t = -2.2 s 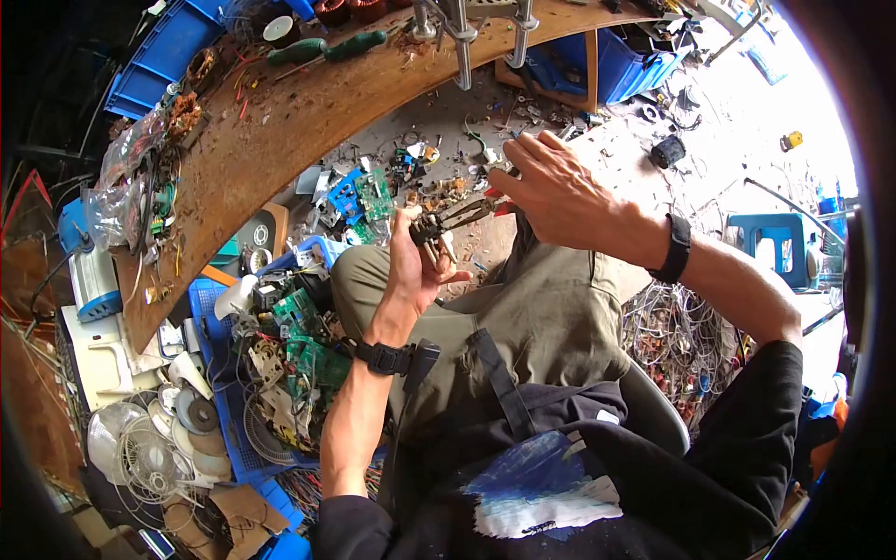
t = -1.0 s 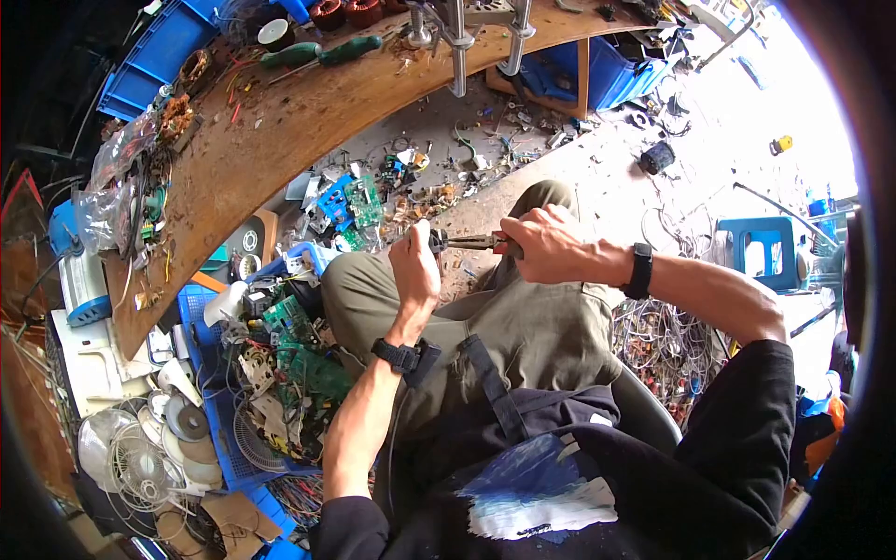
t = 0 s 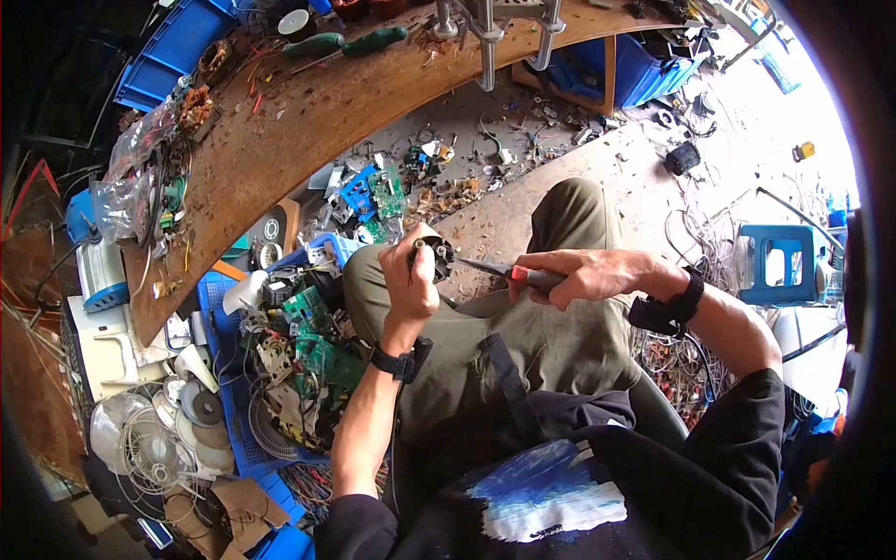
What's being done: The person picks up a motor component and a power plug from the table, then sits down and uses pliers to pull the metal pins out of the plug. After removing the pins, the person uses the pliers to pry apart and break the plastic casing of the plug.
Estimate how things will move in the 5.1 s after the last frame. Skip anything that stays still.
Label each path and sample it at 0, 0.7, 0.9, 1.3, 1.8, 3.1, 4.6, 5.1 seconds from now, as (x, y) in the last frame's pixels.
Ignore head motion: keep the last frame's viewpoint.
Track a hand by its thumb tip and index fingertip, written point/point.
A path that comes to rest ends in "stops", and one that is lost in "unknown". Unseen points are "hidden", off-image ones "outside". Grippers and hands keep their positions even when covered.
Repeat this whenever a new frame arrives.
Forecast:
black power plug: (435, 258) (451, 264) (457, 257) (458, 244) (422, 239) (448, 248) (442, 259) (428, 255)
red and grey handled needle-nose pliers: (515, 273) (516, 281) (514, 272) (515, 256) (536, 231) (508, 258) (510, 266) (516, 244)
left hand: (420, 245)/(427, 249) (438, 246)/(447, 255) (445, 238)/(448, 256) (437, 220)/(452, 260) (401, 218)/(442, 243) (428, 240)/(448, 236) (400, 240)/(445, 254) (397, 230)/(444, 247)
right hand: (554, 303)/(520, 297) (541, 311)/(547, 319) (532, 289)/(533, 285) (533, 269)/(535, 258) (551, 256)/(549, 238) (533, 287)/(523, 257) (531, 289)/(527, 263) (535, 288)/(521, 285)

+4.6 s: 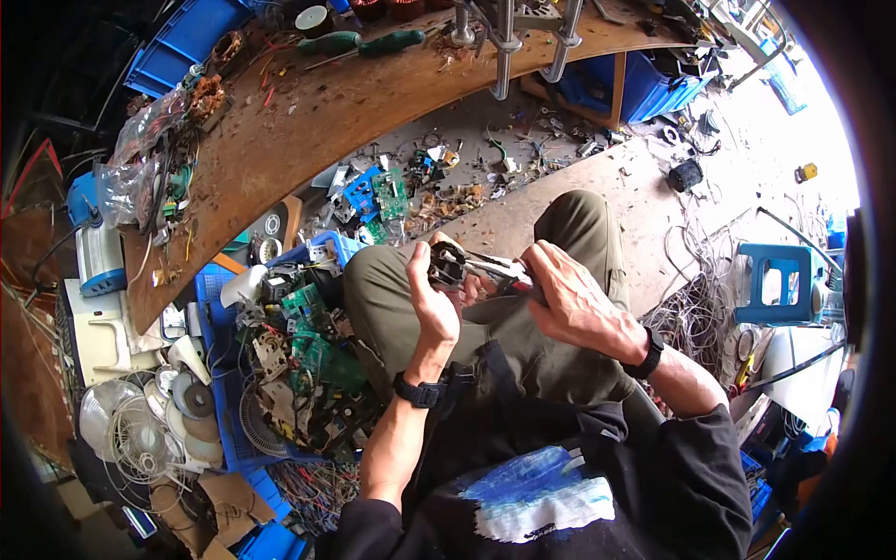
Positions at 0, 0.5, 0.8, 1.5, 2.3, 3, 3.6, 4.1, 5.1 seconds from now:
black power plug: (447, 263) (433, 258) (438, 266) (452, 266) (458, 278) (445, 260) (451, 264) (443, 259) (423, 221)
red and grey handled needle-nose pliers: (514, 273) (521, 252) (522, 268) (512, 287) (504, 318) (500, 308) (503, 330) (485, 319) (491, 227)
left hand: (406, 242)/(450, 258) (404, 232)/(450, 251) (414, 251)/(438, 251) (446, 255)/(447, 256) (451, 257)/(456, 269) (468, 240)/(477, 258) (471, 252)/(478, 264) (456, 246)/(464, 260) (426, 199)/(443, 223)
right hand: (533, 297)/(530, 271) (537, 296)/(524, 292) (546, 297)/(528, 263) (541, 309)/(523, 289) (529, 361)/(520, 350) (523, 351)/(515, 340) (532, 383)/(518, 366) (498, 369)/(496, 352) (514, 224)/(510, 209)

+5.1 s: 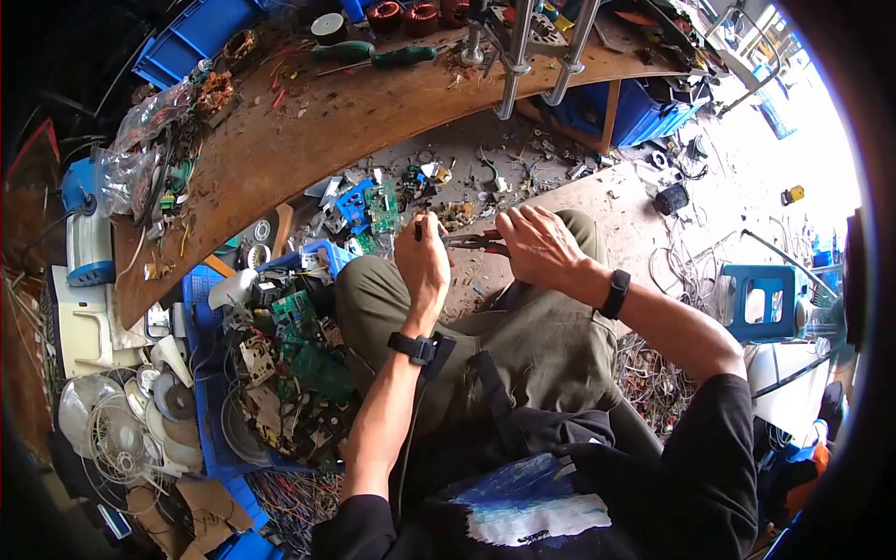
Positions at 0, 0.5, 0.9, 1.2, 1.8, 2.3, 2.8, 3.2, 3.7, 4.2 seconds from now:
black power plug: (423, 231) (437, 255) (433, 237) (431, 249) (411, 271) (427, 280) (437, 281) (439, 261) (447, 252) (453, 249)
red and grey handled needle-nose pliers: (487, 241) (480, 285) (476, 280) (491, 289) (495, 302) (486, 305) (491, 304) (487, 275) (494, 277) (492, 265)
left hand: (427, 211)/(441, 235) (428, 232)/(438, 249) (416, 212)/(442, 226) (410, 224)/(441, 231) (382, 247)/(422, 250) (419, 257)/(447, 263) (421, 251)/(457, 270) (416, 237)/(450, 247) (434, 239)/(454, 246) (436, 225)/(448, 254)
right hand: (509, 239)/(507, 224) (494, 304)/(501, 293) (488, 314)/(490, 310) (524, 330)/(505, 324) (523, 334)/(499, 306) (511, 337)/(496, 321) (519, 328)/(510, 307) (508, 281)/(510, 268) (514, 295)/(507, 287) (511, 273)/(514, 267)

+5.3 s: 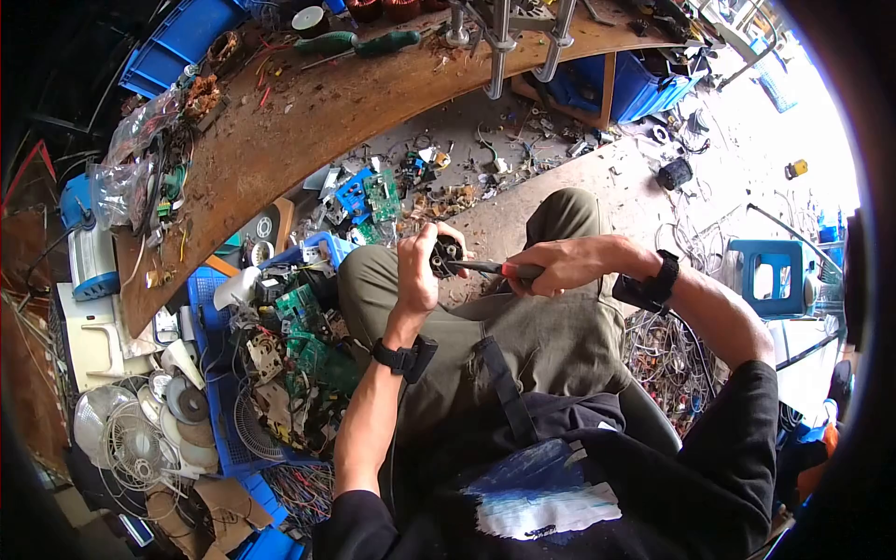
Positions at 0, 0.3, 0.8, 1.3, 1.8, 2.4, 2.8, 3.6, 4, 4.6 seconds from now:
black power plug: (445, 256) (449, 257) (444, 252) (456, 274) (454, 285) (434, 267) (406, 249) (419, 247) (421, 261) (419, 274)
red and grey handled needle-nose pliers: (503, 269) (499, 267) (496, 262) (503, 291) (497, 315) (488, 326) (498, 249) (515, 260) (511, 275) (511, 275)
left hand: (422, 224)/(460, 247) (424, 224)/(462, 249) (420, 214)/(458, 242) (448, 242)/(469, 271) (445, 250)/(473, 283) (408, 233)/(451, 261) (381, 219)/(417, 231) (397, 219)/(433, 226) (387, 232)/(430, 239) (368, 251)/(422, 250)
right hand: (538, 295)/(522, 297) (515, 284)/(507, 274) (510, 283)/(515, 265) (502, 315)/(534, 322) (492, 341)/(522, 354) (491, 373)/(525, 379) (498, 273)/(490, 291) (520, 282)/(497, 292) (515, 300)/(496, 299) (513, 293)/(501, 307)

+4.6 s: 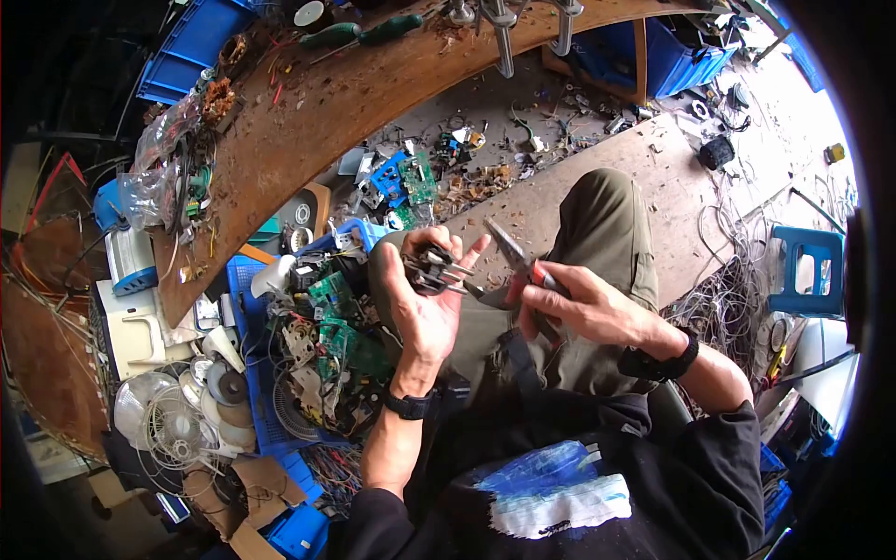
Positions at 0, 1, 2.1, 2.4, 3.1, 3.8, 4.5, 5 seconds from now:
black power plug: (428, 269) (461, 253) (437, 256) (444, 255) (459, 244) (425, 256) (437, 254) (446, 269)
red and grey handled needle-nose pliers: (526, 269) (522, 226) (518, 253) (517, 258) (515, 269) (520, 272) (507, 265) (507, 300)
left hand: (375, 247)/(431, 243) (444, 269)/(449, 229) (460, 287)/(420, 239) (465, 283)/(432, 239) (429, 216)/(468, 233) (378, 229)/(441, 240) (386, 224)/(459, 242) (407, 236)/(468, 254)
right hand: (526, 290)/(517, 303) (495, 268)/(493, 269) (560, 259)/(533, 230) (547, 258)/(537, 234) (521, 280)/(539, 271) (519, 323)/(522, 317) (548, 278)/(529, 250) (528, 330)/(523, 318)

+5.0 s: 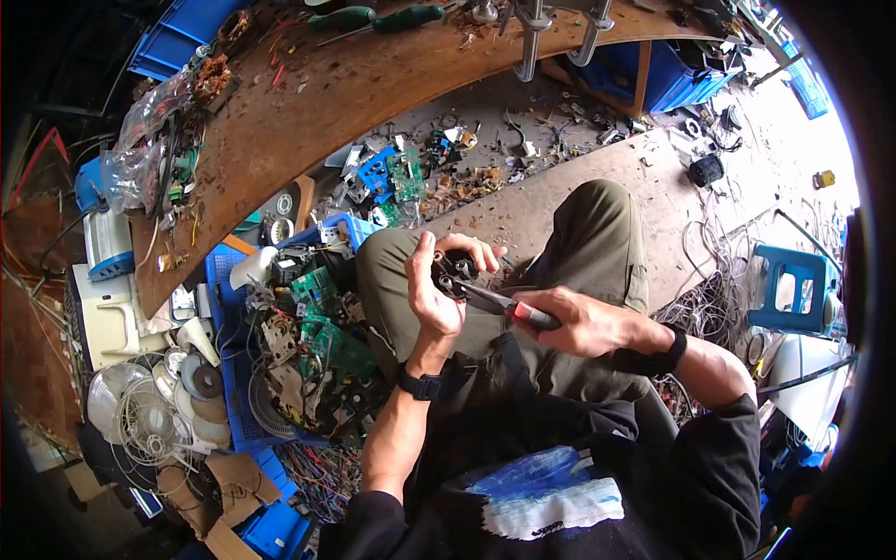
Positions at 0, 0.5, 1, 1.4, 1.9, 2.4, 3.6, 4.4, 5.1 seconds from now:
black power plug: (454, 273) (448, 281) (429, 269) (445, 260) (459, 261) (452, 264) (430, 225) (436, 239) (431, 244)
red and grey handled needle-nose pliers: (511, 308) (523, 335) (526, 290) (504, 294) (512, 290) (512, 292) (505, 241) (506, 249) (500, 270)
left hand: (414, 237)/(477, 259) (413, 266)/(465, 262) (393, 259)/(435, 240) (424, 258)/(444, 227) (435, 256)/(463, 235) (452, 241)/(472, 244) (402, 208)/(432, 205) (424, 204)/(447, 217) (422, 207)/(446, 218)
right hand: (531, 339)/(526, 327) (579, 382)/(540, 368) (557, 327)/(530, 284) (527, 332)/(505, 288) (525, 323)/(520, 291) (521, 315)/(526, 297) (520, 264)/(513, 239) (521, 262)/(518, 244) (518, 296)/(508, 273)

